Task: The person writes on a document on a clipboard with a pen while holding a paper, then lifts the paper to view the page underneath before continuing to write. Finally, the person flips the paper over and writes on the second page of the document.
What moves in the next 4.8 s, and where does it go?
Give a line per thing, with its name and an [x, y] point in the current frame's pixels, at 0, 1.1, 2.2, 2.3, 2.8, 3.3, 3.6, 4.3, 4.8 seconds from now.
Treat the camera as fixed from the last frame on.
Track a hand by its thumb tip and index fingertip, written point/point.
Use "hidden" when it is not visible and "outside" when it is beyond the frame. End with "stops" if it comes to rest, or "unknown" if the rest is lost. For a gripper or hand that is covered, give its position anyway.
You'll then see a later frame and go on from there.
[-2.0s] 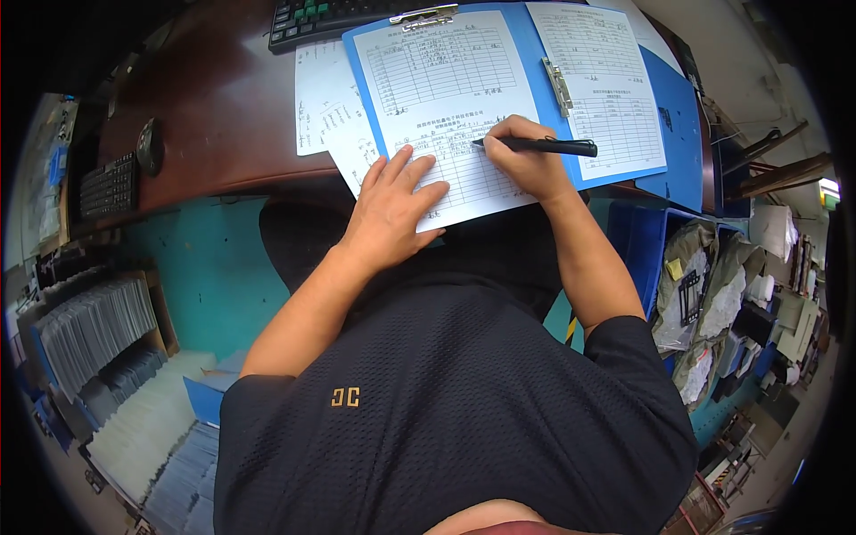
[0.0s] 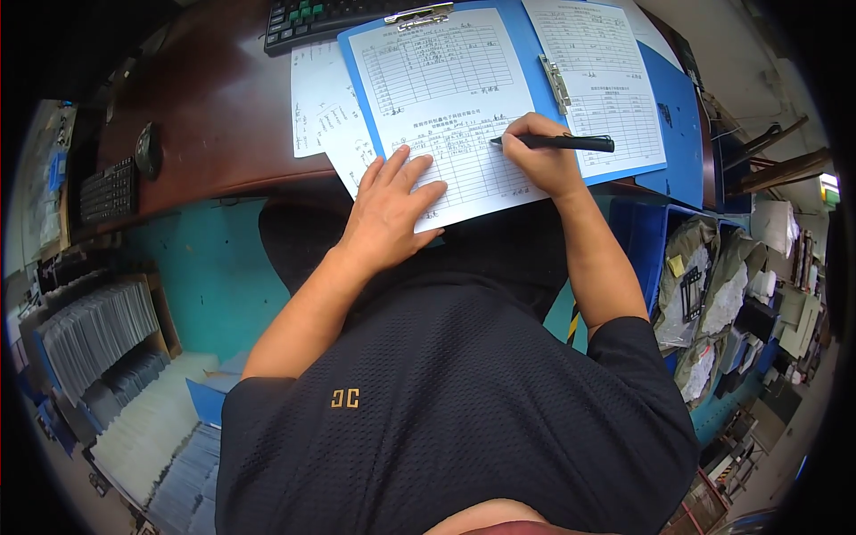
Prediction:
black pen: [554, 142] [551, 210] [513, 165] [513, 165] [524, 161] [525, 160] [526, 159] stops
left hand: [433, 228]/[442, 187] [419, 215]/[437, 184] [415, 223]/[428, 201] stops
right hand: [506, 139]/[510, 140] [521, 212]/[523, 181] [458, 164]/[462, 159] [459, 165]/[463, 159] [470, 159]/[476, 154] [472, 156]/[479, 154] [475, 154]/[481, 153] [480, 152]/[487, 154] [483, 151]/[490, 153]

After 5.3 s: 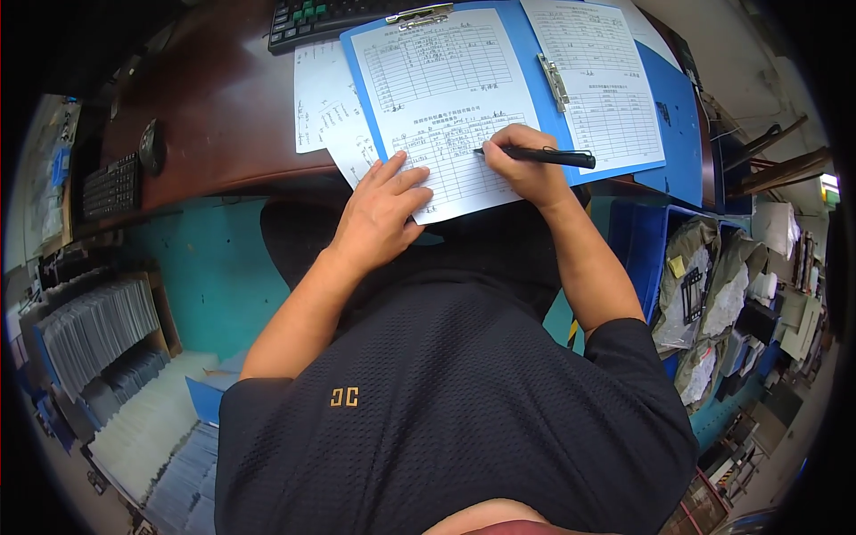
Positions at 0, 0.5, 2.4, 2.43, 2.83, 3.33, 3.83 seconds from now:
black pen: [536, 155] [547, 155] [524, 167] [524, 167] [525, 166] stops
right hand: [488, 147]/[494, 149] [497, 145]/[503, 148] [472, 160]/[477, 158] [472, 159]/[477, 157] [474, 160]/[480, 159] [479, 155]/[484, 157] [483, 155]/[489, 158]

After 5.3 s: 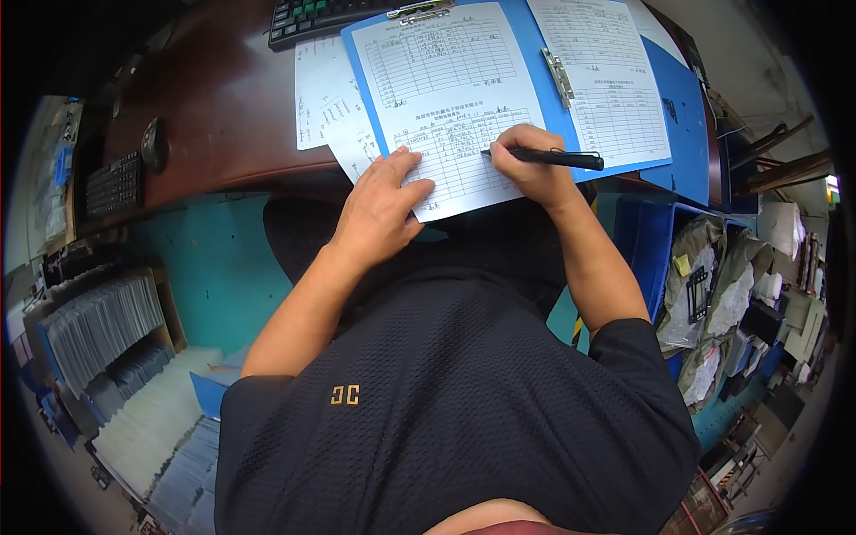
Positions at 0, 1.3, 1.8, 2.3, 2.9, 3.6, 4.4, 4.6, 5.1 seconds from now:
black pen: [543, 156] [556, 158] [513, 175] [523, 173] [527, 168] [532, 165] [534, 167] [535, 167] [540, 164]
right hand: [494, 145]/[501, 149] [505, 145]/[510, 144] [462, 171]/[465, 164] [473, 165]/[479, 162] [477, 159]/[483, 160] [482, 157]/[490, 158] [484, 157]/[491, 157] stops

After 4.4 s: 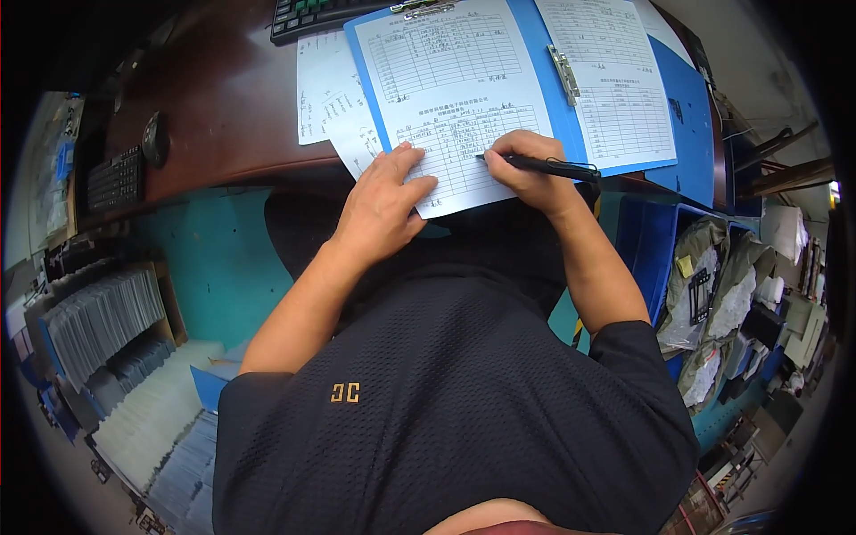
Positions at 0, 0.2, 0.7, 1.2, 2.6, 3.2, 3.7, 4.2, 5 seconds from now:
black pen: [539, 166] [540, 166] [545, 162] [548, 161] [558, 158] [610, 164] [602, 186] [583, 155] [542, 195]
white printed form sheet: [455, 100] [455, 100] [455, 100] [455, 100] [455, 100] [455, 100] [457, 96] [460, 95] [417, 30]
left hand: [413, 210]/[431, 181] [413, 210]/[431, 179] [414, 211]/[432, 181] [413, 209]/[431, 180] [412, 207]/[430, 180] [414, 204]/[430, 182] [408, 188]/[425, 165] [473, 193]/[471, 149] [324, 37]/[329, 38]
right hand: [489, 155]/[496, 155] [489, 156]/[497, 157] [495, 153]/[502, 155] [498, 150]/[507, 154] [510, 144]/[519, 151] [566, 133]/[564, 130] [581, 144]/[582, 134] [547, 110]/[559, 111] [519, 196]/[526, 170]

